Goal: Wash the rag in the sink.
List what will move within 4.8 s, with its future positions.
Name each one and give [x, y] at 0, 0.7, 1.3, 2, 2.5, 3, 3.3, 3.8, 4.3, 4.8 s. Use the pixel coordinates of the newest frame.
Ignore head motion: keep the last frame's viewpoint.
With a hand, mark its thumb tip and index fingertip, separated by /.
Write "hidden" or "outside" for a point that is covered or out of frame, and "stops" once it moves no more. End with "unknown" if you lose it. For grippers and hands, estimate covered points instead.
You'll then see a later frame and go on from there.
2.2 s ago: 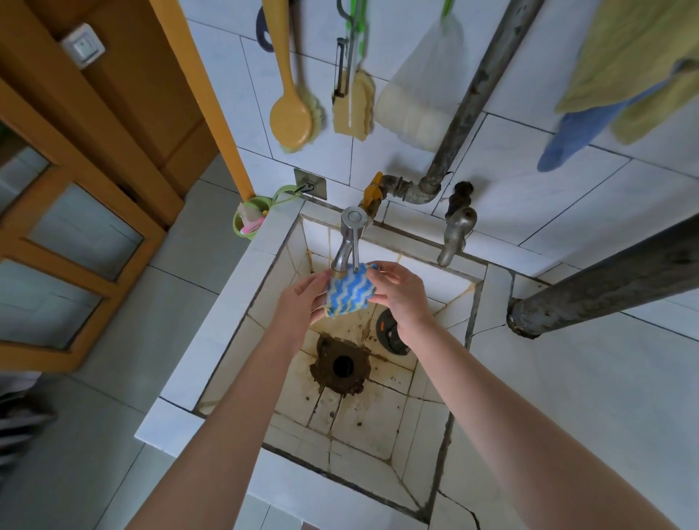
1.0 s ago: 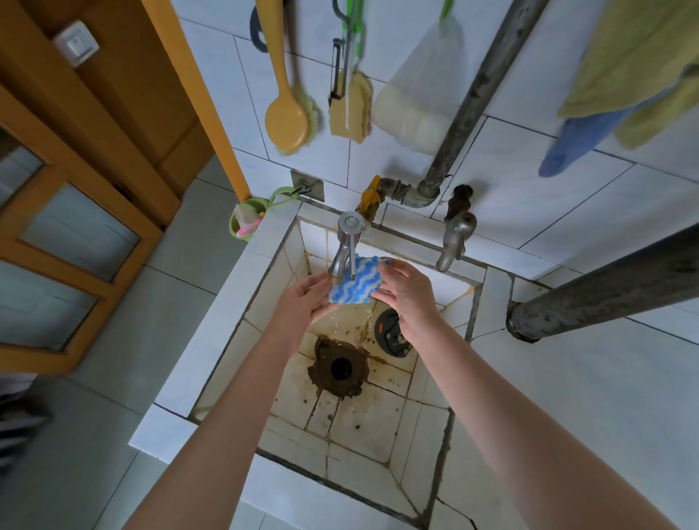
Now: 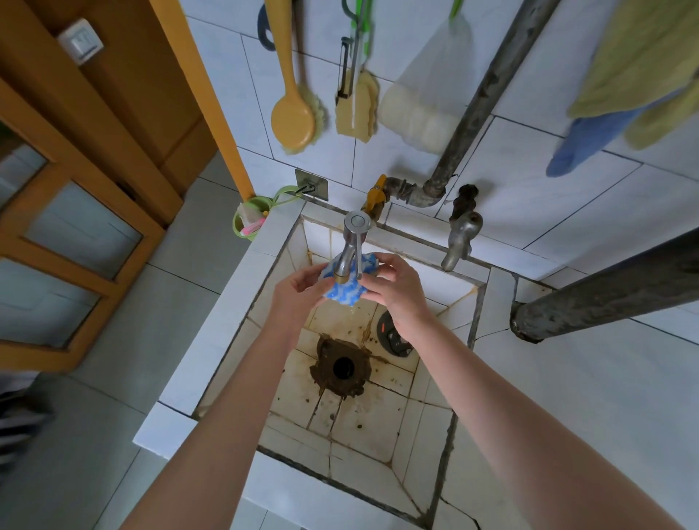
blue and white zigzag rag: [347, 284] [336, 309] [327, 299] [325, 301] [333, 307] [335, 305] [343, 315] [348, 307] [346, 309] [334, 311]
left hand: [332, 280]/[331, 266] [331, 288]/[335, 283] [312, 289]/[317, 285] [318, 285]/[325, 285] [319, 298]/[318, 288] [320, 284]/[327, 279] [330, 291]/[337, 288] [335, 297]/[331, 280] [328, 292]/[327, 276] [326, 286]/[325, 276]
right hand: [359, 278]/[366, 261] [339, 294]/[339, 282] [347, 284]/[346, 281] [330, 306]/[334, 296] [362, 297]/[360, 292] [348, 288]/[343, 285] [344, 300]/[348, 295] [348, 285]/[355, 283] [353, 286]/[357, 283] [335, 292]/[334, 283]

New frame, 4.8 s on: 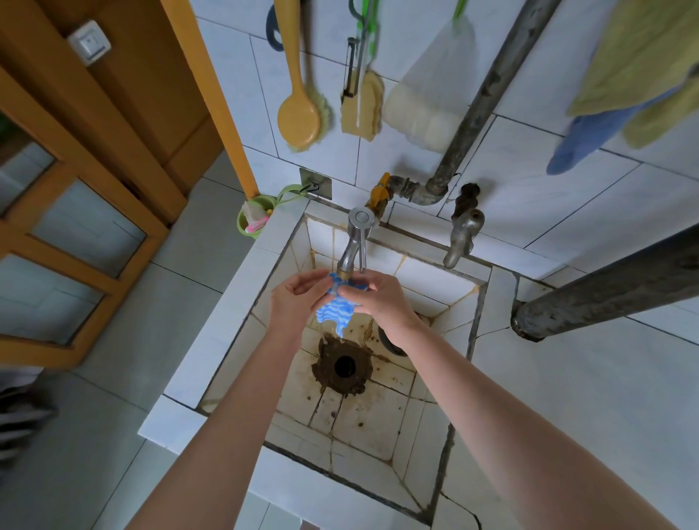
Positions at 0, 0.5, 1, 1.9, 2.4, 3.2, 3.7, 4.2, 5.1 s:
blue and white zigzag rag: [337, 307] [345, 299] [345, 301] [336, 299] [349, 297] [340, 291] [344, 284] [353, 290] [336, 294]
left hand: [329, 282]/[329, 272] [331, 284]/[332, 278] [332, 286]/[334, 274] [317, 295]/[321, 287] [340, 291]/[338, 283] [322, 287]/[325, 277] [334, 289]/[329, 270] [336, 287]/[336, 283] [333, 301]/[330, 276]
right hand: [339, 288]/[338, 280] [343, 279]/[341, 274] [344, 278]/[345, 278] [350, 285]/[352, 288] [349, 277]/[350, 281] [354, 272]/[339, 278] [348, 282]/[352, 265] [347, 282]/[347, 280] [338, 280]/[328, 279]

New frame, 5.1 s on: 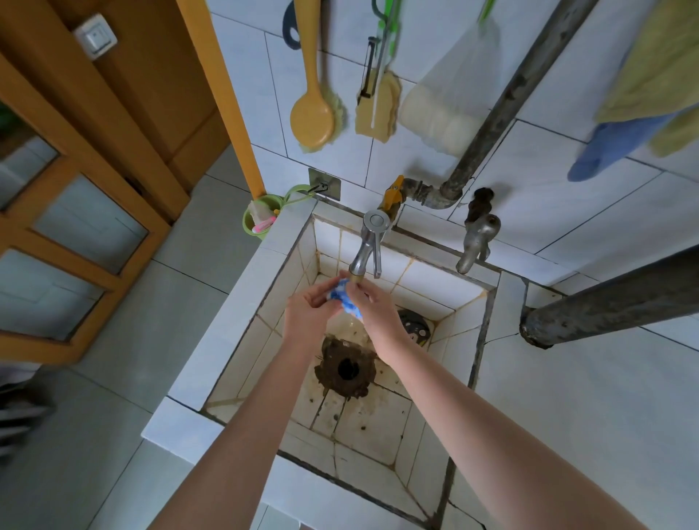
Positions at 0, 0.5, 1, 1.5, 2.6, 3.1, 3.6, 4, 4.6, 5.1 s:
left hand: [342, 305]/[339, 279] [349, 308]/[341, 283] [343, 304]/[342, 285] [325, 289]/[329, 282] [336, 300]/[334, 285] [343, 309]/[334, 287] [329, 293]/[326, 282] [339, 298]/[340, 288] [352, 297]/[346, 281] [358, 289]/[347, 274]
right hand: [347, 283]/[336, 282] [345, 286]/[346, 282] [367, 271]/[361, 277] [337, 280]/[327, 284] [345, 286]/[331, 284] [353, 294]/[353, 279] [345, 283]/[337, 283] [358, 276]/[350, 286] [365, 274]/[362, 270] [387, 250]/[380, 251]

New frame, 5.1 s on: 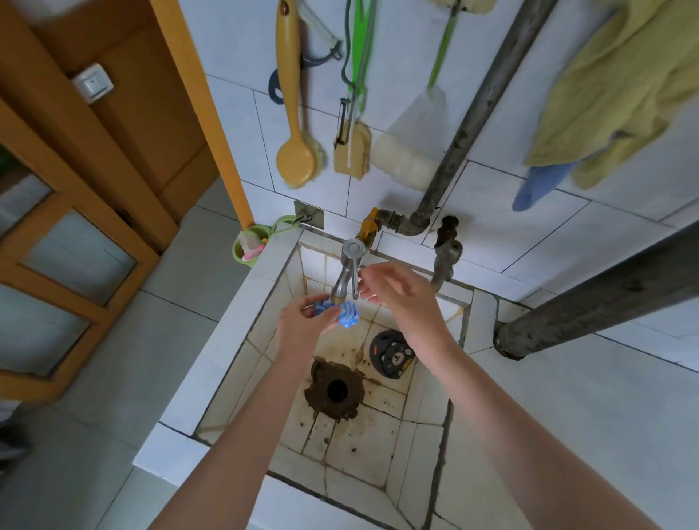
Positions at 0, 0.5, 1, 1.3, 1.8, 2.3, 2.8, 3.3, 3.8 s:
blue and white zigzag rag: [341, 314] [329, 322] [323, 318] [326, 326] [338, 342] [328, 361] [318, 349] [318, 350] [312, 347]
left hand: [341, 310]/[331, 297] [331, 317]/[323, 301] [325, 313]/[319, 298] [322, 319]/[321, 304] [331, 338]/[334, 322] [326, 338]/[339, 339] [357, 347]/[327, 359] [343, 348]/[320, 363] [352, 337]/[321, 358]
right hand: [363, 274]/[358, 275] [342, 285]/[351, 288] [336, 287]/[342, 289] [339, 341]/[345, 310] [343, 338]/[346, 330] [330, 354]/[338, 350] [358, 366]/[362, 348] [373, 367]/[366, 364] [378, 374]/[370, 370]

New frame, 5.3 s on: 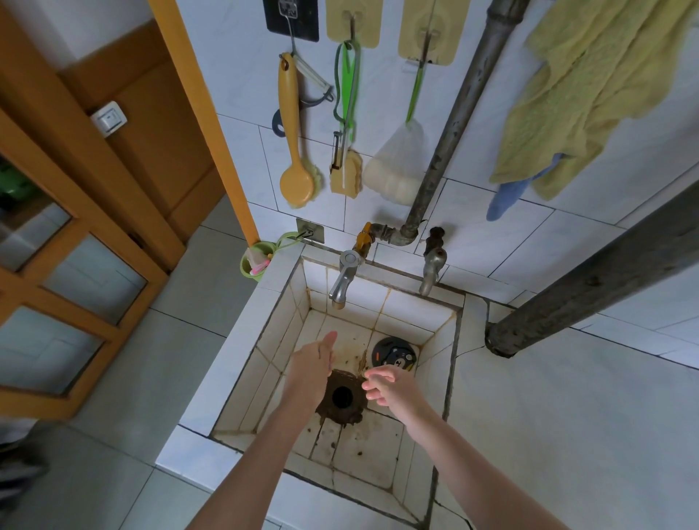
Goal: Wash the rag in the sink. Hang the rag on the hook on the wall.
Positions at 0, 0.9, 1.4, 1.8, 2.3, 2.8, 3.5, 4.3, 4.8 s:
blue and white zigzag rag: hidden [348, 367] [356, 366] [359, 370] [376, 371] [414, 376] outside hidden hidden
left hand: [334, 331]/[331, 364] [351, 348]/[346, 328] [343, 363]/[344, 347] [340, 362]/[342, 355] [360, 363]/[353, 349] [412, 361]/[399, 358] outside unknown
right hand: [371, 375]/[364, 373] [343, 360]/[344, 352] [363, 351]/[352, 348] [364, 359]/[367, 351] [391, 353]/[389, 352] [429, 378]/[431, 357] outside unknown

